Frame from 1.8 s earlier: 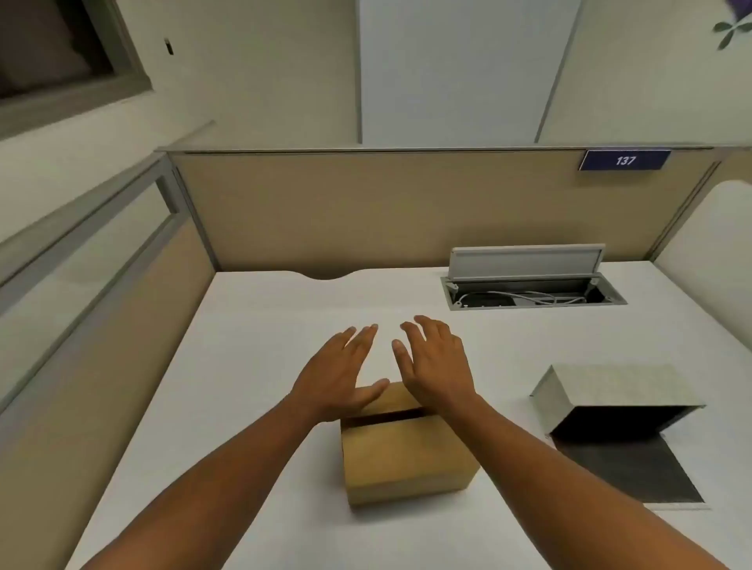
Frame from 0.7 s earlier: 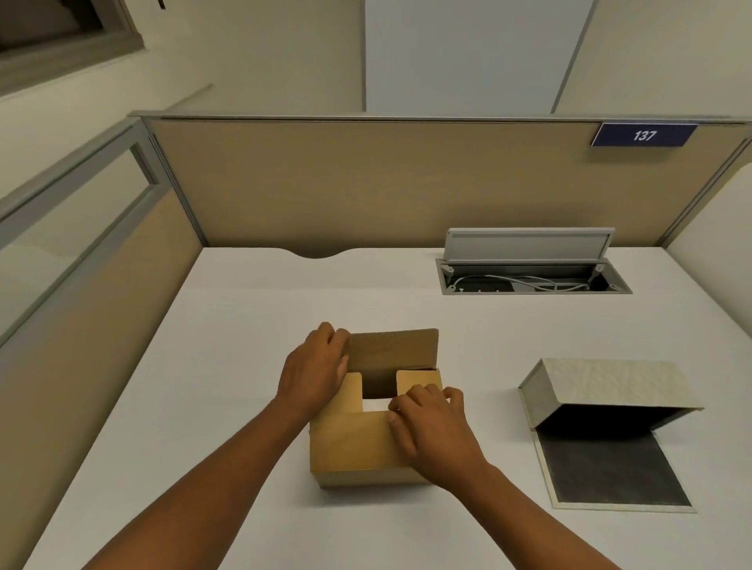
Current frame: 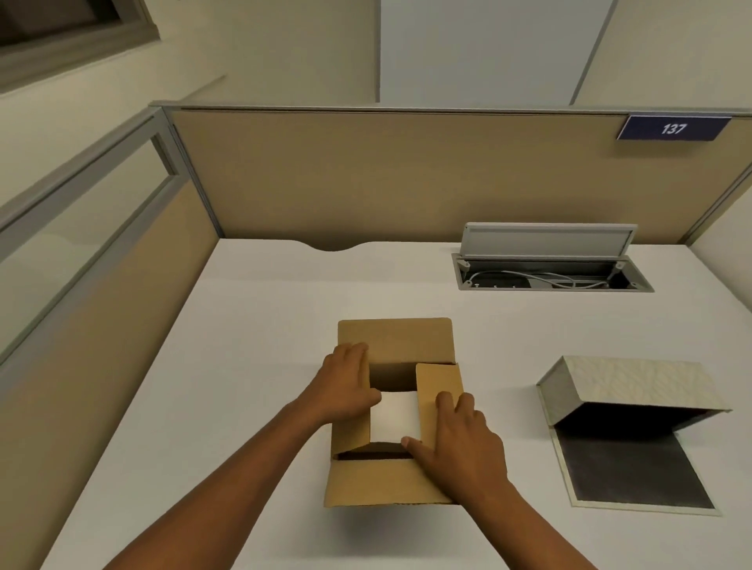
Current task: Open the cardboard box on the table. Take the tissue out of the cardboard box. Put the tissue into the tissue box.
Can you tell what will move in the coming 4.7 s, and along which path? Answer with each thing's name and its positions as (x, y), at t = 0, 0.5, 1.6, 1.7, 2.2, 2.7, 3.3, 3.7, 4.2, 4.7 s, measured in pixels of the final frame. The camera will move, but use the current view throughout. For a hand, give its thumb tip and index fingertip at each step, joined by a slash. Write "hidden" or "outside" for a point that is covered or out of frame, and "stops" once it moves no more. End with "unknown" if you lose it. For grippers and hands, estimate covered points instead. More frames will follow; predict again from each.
stack of white tissues: (395, 416) (395, 416) (405, 420) (405, 423) (404, 425) (401, 421) (392, 394) (394, 387) (473, 409) (649, 442)
left hand: (379, 390)/(366, 342) (310, 394)/(313, 346) (391, 437)/(369, 407) (390, 442)/(365, 416) (390, 443)/(374, 418) (388, 435)/(386, 417) (381, 405)/(399, 352) (389, 392)/(414, 334) (444, 389)/(451, 344) (556, 378)/(527, 373)
right hand: (401, 435)/(437, 399) (479, 406)/(479, 400) (510, 416)/(507, 412) (510, 415)/(507, 411) (510, 415)/(506, 409) (508, 408)/(505, 404) (449, 418)/(482, 329) (450, 392)/(469, 315) (525, 393)/(528, 358) (654, 409)/(627, 397)

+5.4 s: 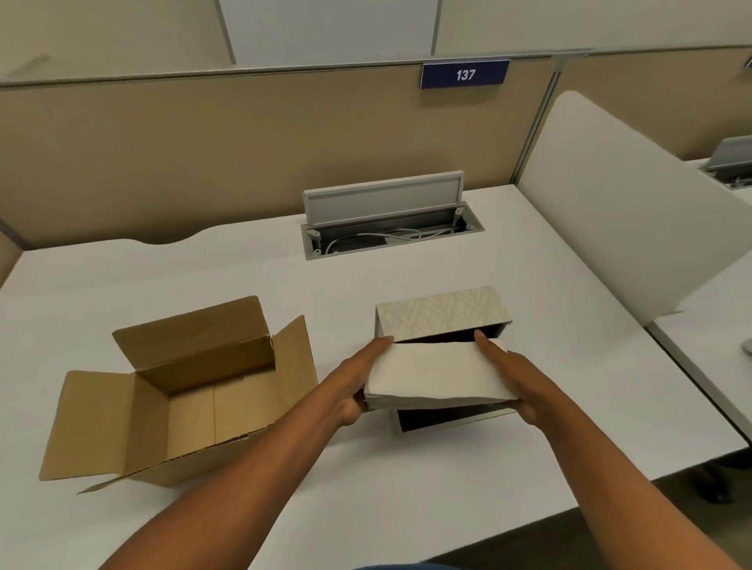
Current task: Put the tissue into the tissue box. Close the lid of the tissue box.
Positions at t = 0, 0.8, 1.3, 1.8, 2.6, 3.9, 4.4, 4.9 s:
stack of white tissues: (437, 374) (457, 372) (458, 369) (454, 363) (452, 361) (455, 361) (453, 360) (455, 374)
patterned cream tissue box: (443, 329) (443, 329) (443, 329) (443, 329) (443, 329) (451, 325) (448, 326) (457, 341)
left hand: (396, 342)/(394, 357) (425, 352)/(405, 371) (407, 362)/(400, 371) (401, 358)/(394, 363) (399, 361)/(396, 371) (433, 322)/(411, 290) (434, 326)/(414, 292) (441, 345)/(429, 309)
right hand: (473, 335)/(466, 359) (486, 332)/(485, 351) (501, 347)/(491, 360) (508, 349)/(496, 351) (506, 343)/(492, 354) (531, 343)/(521, 341) (453, 385)/(459, 399) (490, 395)/(481, 398)

